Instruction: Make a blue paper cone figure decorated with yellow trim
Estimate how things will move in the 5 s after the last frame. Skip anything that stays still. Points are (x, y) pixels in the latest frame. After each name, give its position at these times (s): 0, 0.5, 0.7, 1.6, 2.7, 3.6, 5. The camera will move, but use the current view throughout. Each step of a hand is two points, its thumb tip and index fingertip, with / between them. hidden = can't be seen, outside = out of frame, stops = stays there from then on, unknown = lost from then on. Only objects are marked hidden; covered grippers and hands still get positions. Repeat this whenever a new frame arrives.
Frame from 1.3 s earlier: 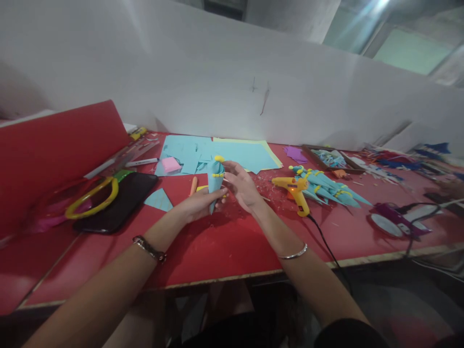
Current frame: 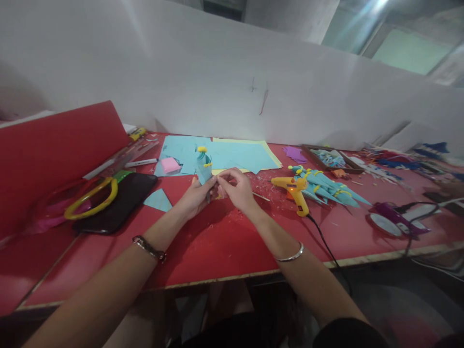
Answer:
blue paper cone figure with yellow trim: (204, 170) (207, 173) (210, 175) (212, 179) (211, 178) (214, 180) (214, 182)
left hand: (221, 177)/(216, 183) (224, 179)/(222, 188) (225, 181)/(222, 193) (226, 189)/(222, 193) (224, 186)/(223, 192) (226, 188)/(224, 195) (227, 188)/(225, 199)
right hand: (220, 177)/(219, 180) (233, 167)/(229, 170) (230, 167)/(227, 162) (231, 167)/(231, 163) (232, 168)/(233, 173) (234, 167)/(231, 171) (221, 175)/(216, 174)

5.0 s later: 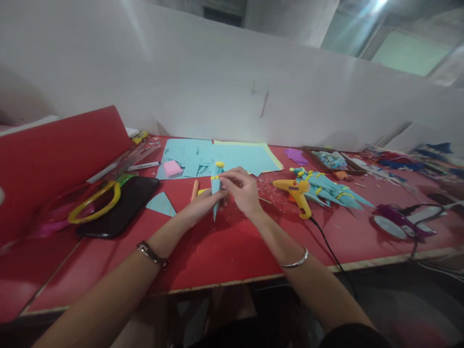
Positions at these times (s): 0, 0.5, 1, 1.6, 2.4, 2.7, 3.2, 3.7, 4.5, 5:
blue paper cone figure with yellow trim: (216, 185) (217, 185) (217, 185) (218, 186) (203, 174) (205, 174) (205, 174) (208, 175) stops
left hand: (228, 190)/(226, 202) (228, 196)/(225, 204) (228, 197)/(224, 205) (228, 199)/(224, 208) (217, 180)/(218, 186) (219, 180)/(218, 186) (221, 180)/(214, 193) (223, 181)/(215, 196) (223, 181)/(216, 193) (221, 185)/(213, 198)
right hand: (223, 178)/(218, 177) (223, 177)/(223, 171) (222, 178)/(223, 171) (222, 179)/(224, 171) (220, 183)/(215, 180) (221, 183)/(218, 184) (235, 171)/(234, 173) (227, 173)/(226, 175) (227, 175)/(227, 177) (226, 178)/(221, 177)

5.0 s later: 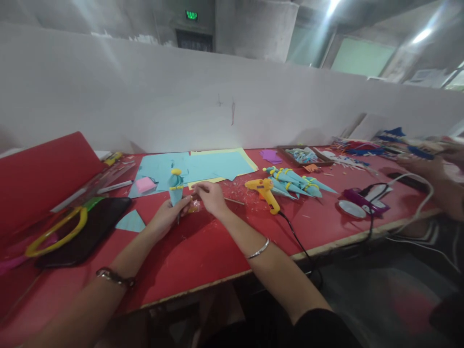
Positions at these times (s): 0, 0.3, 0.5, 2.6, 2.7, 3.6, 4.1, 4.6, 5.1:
blue paper cone figure with yellow trim: (175, 191) (175, 191) (174, 192) hidden hidden (171, 195) (167, 198) (178, 199) (182, 201)
small clear plastic sheet with yellow pieces: (193, 205) (193, 203) (193, 203) hidden hidden (187, 200) (183, 198) (189, 205) (194, 208)
right hand: (196, 188)/(191, 189) (200, 191)/(189, 190) (196, 190)/(187, 192) (277, 188)/(280, 187) (277, 189)/(280, 188) (207, 181)/(197, 181) (194, 191)/(190, 195) (189, 190)/(186, 191) (187, 189)/(182, 189)

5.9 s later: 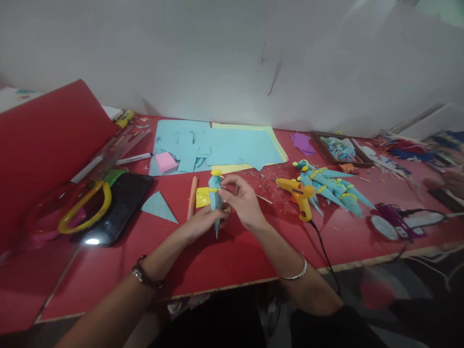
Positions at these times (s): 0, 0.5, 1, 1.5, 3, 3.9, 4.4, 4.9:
blue paper cone figure with yellow trim: (215, 197) (217, 198) (215, 194) (195, 181) (200, 183) (203, 182) (204, 183) (210, 189)
left hand: (227, 215)/(222, 221) (228, 215)/(222, 223) (226, 212)/(221, 216) (214, 190)/(207, 202) (213, 189)/(204, 202) (218, 190)/(215, 201) (218, 192)/(214, 205) (223, 206)/(214, 217)
right hand: (219, 191)/(223, 185) (217, 191)/(218, 180) (221, 186)/(216, 176) (219, 193)/(212, 188) (225, 190)/(221, 182) (224, 185)/(223, 187) (228, 181)/(225, 187) (223, 196)/(219, 197)

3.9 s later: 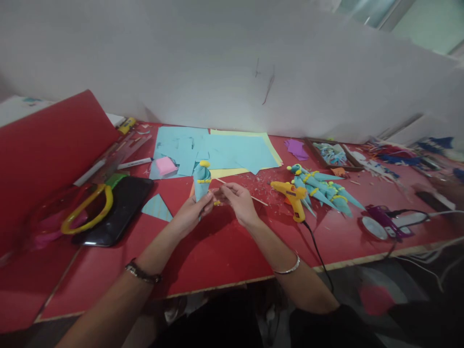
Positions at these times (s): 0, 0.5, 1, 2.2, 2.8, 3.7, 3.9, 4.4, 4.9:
blue paper cone figure with yellow trim: (202, 185) (203, 186) (208, 191) stops
left hand: (215, 192)/(213, 202) (216, 193)/(212, 206) (220, 206)/(212, 218) (222, 206)/(218, 213) stops
right hand: (221, 188)/(221, 189) (226, 184)/(222, 189) (220, 197)/(217, 199) (220, 192)/(220, 194) (226, 185)/(223, 184) (228, 183)/(225, 183) (227, 185)/(228, 184) (227, 184)/(227, 182) (229, 183)/(228, 180)

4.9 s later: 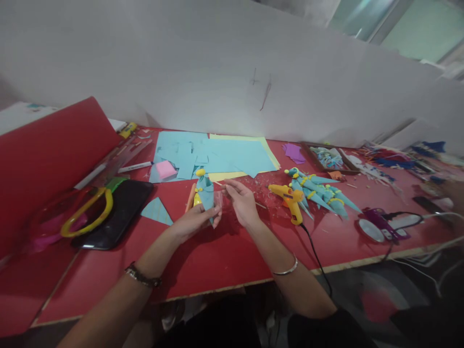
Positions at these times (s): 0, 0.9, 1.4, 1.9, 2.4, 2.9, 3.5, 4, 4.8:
blue paper cone figure with yellow trim: (206, 194) (211, 197) (212, 200) (213, 199) (213, 199) (214, 199) (197, 186) (193, 184) (197, 184)
left hand: (223, 207)/(218, 218) (226, 211)/(221, 223) (229, 215)/(222, 227) (228, 215)/(222, 228) (229, 217)/(224, 227) (229, 217)/(223, 227) (216, 198)/(215, 208) (213, 194)/(212, 204) (213, 192)/(212, 200)
right hand: (228, 186)/(227, 183) (217, 193)/(215, 192) (215, 194)/(211, 194) (214, 195)/(216, 183) (214, 195)/(219, 182) (215, 194)/(220, 182) (218, 192)/(216, 186) (217, 194)/(213, 196) (226, 185)/(224, 194)

